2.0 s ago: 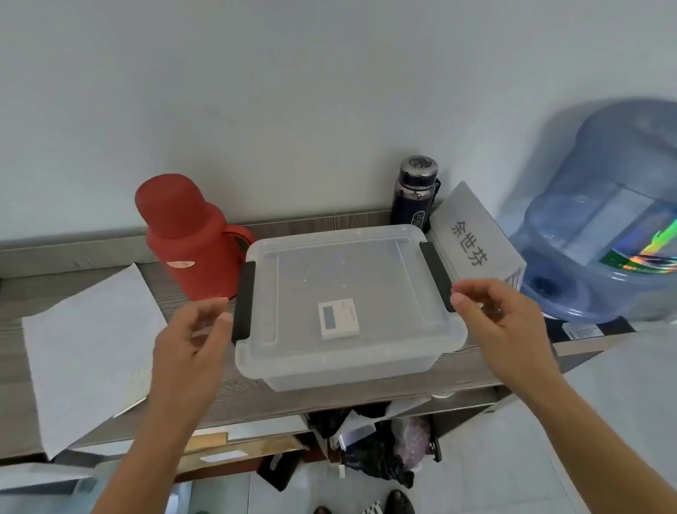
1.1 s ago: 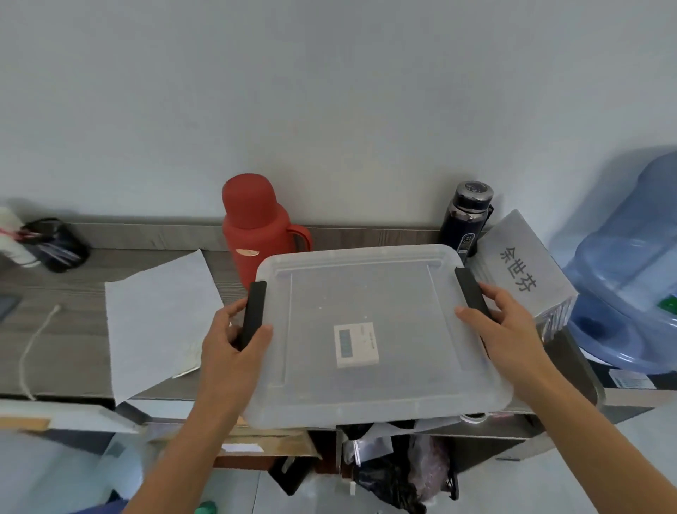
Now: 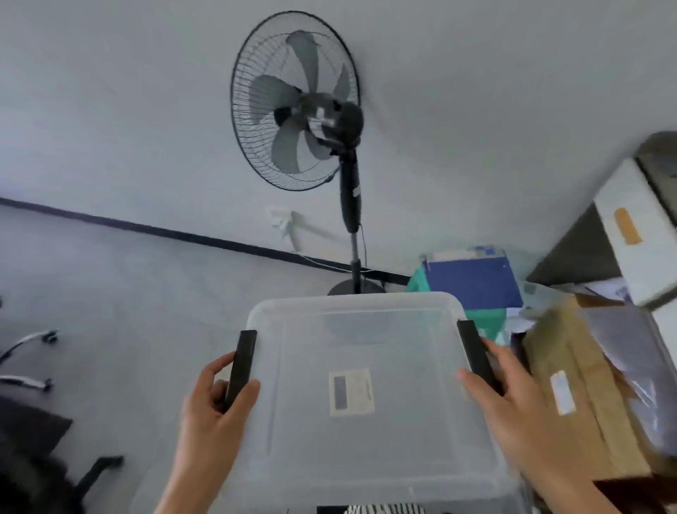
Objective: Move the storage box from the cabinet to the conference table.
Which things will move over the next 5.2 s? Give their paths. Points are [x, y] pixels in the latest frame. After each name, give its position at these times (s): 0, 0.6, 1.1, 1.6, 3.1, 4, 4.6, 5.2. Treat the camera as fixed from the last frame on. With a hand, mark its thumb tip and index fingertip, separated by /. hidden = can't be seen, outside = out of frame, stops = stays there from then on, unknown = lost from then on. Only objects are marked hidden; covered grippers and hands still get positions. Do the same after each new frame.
clear plastic storage box with black latches: [365, 403] [146, 321] [58, 249] outside outside outside outside outside
clear plastic box lid: [363, 392] [138, 312] [50, 242] outside outside outside outside outside
small white digital timer: [351, 392] [124, 319] [36, 247] outside outside outside outside outside
left hand: [258, 384]/[250, 355] [40, 351]/[15, 336] outside outside outside outside outside outside
right hand: [458, 367]/[468, 339] [198, 265]/[202, 245] [94, 200]/[91, 187] [17, 145]/[22, 137] outside outside outside outside

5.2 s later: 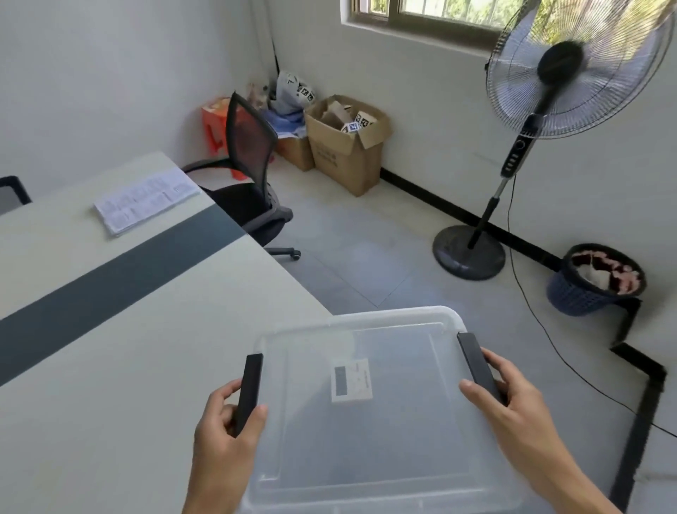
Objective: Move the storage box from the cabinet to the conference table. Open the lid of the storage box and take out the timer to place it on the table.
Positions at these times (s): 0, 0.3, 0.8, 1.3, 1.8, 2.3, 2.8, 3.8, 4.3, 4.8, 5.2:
clear plastic storage box with black latches: [368, 411] [412, 304] [406, 202] [308, 174] [237, 200] [220, 250] [213, 276] stops
clear plastic box lid: [368, 405] [414, 291] [407, 188] [305, 159] [233, 194] [214, 249] [206, 274] [162, 241] [122, 345] [121, 351] [121, 351]
small white digital timer: [351, 379] [391, 290] [383, 208] [290, 188] [224, 229] [208, 286] [197, 314] [201, 314] stops
left hand: [263, 407]/[253, 380] [331, 284]/[323, 268] [351, 215]/[337, 206] [268, 200]/[252, 197] [234, 228]/[218, 245] [235, 272]/[228, 301] [229, 307]/[217, 333] [191, 309]/[190, 304] [230, 324]/[219, 350] [232, 327]/[224, 350] [230, 325]/[215, 353]
right hand: [460, 385]/[467, 350] [486, 285]/[494, 262] [447, 167]/[443, 156] [329, 136]/[321, 128] [227, 162]/[210, 162] [179, 217]/[163, 225] [178, 240]/[160, 248] [148, 210]/[138, 216] [102, 304]/[95, 313] [94, 288]/[87, 297] [214, 304]/[191, 326]

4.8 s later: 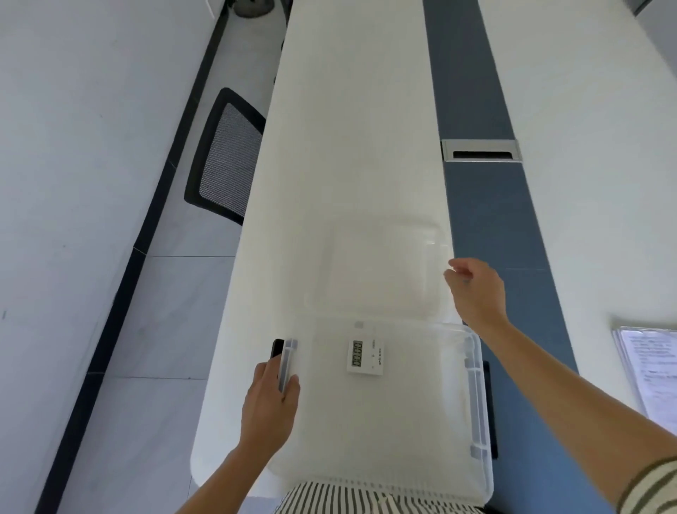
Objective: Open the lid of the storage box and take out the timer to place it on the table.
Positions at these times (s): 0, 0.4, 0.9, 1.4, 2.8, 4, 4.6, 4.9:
small white digital timer: [366, 355] [361, 354] [384, 371] [395, 389] [389, 401] [571, 305] [552, 281] [552, 281]
left hand: [291, 372]/[283, 348] [292, 372]/[278, 338] [301, 373]/[288, 344] [360, 372]/[374, 363] [364, 412]/[366, 363] [454, 313]/[441, 298] [448, 313]/[419, 321] [440, 315]/[415, 309]
right hand: [449, 272]/[449, 263] [359, 377]/[357, 338] [371, 405]/[386, 353] [416, 391]/[407, 350] [425, 409]/[408, 384] [566, 315]/[597, 310] [542, 279]/[576, 289] [546, 278]/[594, 287]

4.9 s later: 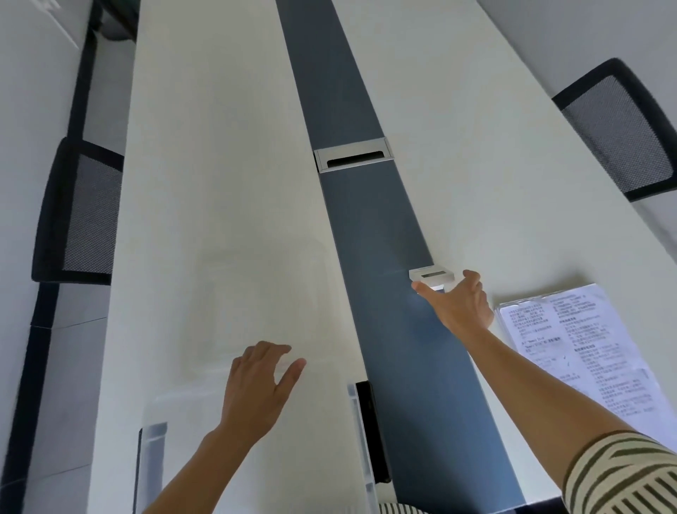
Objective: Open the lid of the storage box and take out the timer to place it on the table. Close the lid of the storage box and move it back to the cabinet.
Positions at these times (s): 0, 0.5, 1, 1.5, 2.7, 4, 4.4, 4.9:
clear plastic storage box with black latches: [259, 461] [259, 461] [259, 461] [259, 461] [257, 473] [226, 500] outside outside
clear plastic box lid: [264, 307] [264, 307] [266, 316] [230, 344] [254, 462] [224, 482] outside outside
left hand: [302, 360]/[291, 351] [158, 439]/[135, 420] [154, 458]/[137, 437] [125, 462]/[140, 441] [150, 491]/[149, 490] outside/[75, 496] outside outside
right hand: [416, 282]/[465, 276] [324, 308]/[344, 313] [341, 305]/[347, 310] [328, 323]/[323, 320] [340, 444]/[366, 416] [316, 460]/[337, 401] outside outside

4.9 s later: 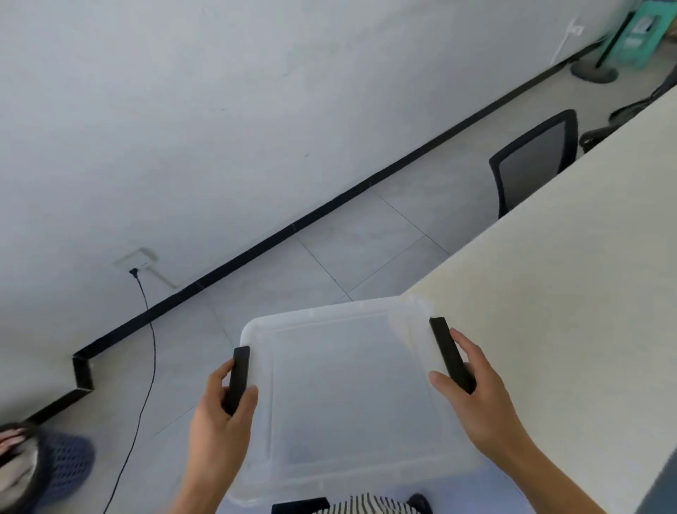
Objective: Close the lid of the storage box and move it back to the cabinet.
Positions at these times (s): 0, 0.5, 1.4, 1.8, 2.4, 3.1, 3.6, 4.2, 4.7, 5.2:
clear plastic storage box with black latches: [347, 401] [263, 284] [357, 114] [422, 79] [508, 28] outside outside outside outside outside
clear plastic box lid: [346, 392] [250, 258] [357, 81] [427, 44] outside outside outside outside outside outside
left hand: [253, 389]/[242, 361] [182, 241]/[182, 224] [321, 63]/[322, 56] [404, 21]/[409, 15] outside outside outside outside outside outside
right hand: [433, 373]/[445, 330] [316, 258]/[337, 233] [396, 89]/[416, 81] [456, 57]/[477, 58] outside outside outside outside outside outside

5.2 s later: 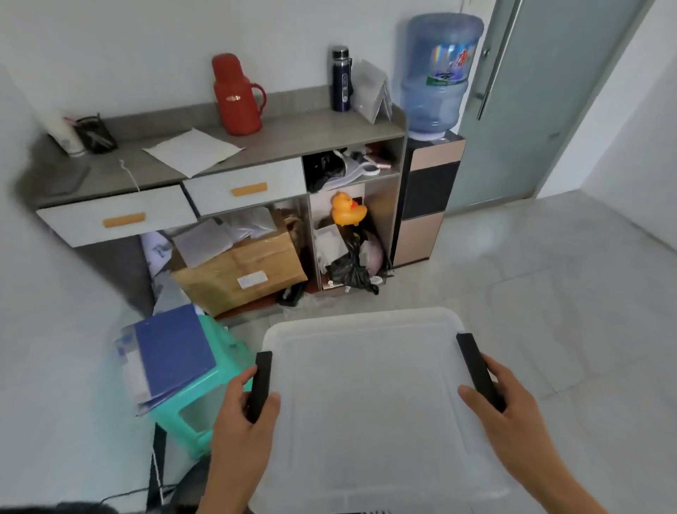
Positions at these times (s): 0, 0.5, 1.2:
clear plastic storage box with black latches: [372, 413] [369, 228] [323, 114]
clear plastic box lid: [372, 405] [369, 224] [322, 110]
left hand: [276, 389]/[263, 363] [309, 216]/[298, 205] [278, 111]/[267, 102]
right hand: [460, 390]/[468, 355] [422, 214]/[429, 201] [360, 99]/[366, 89]

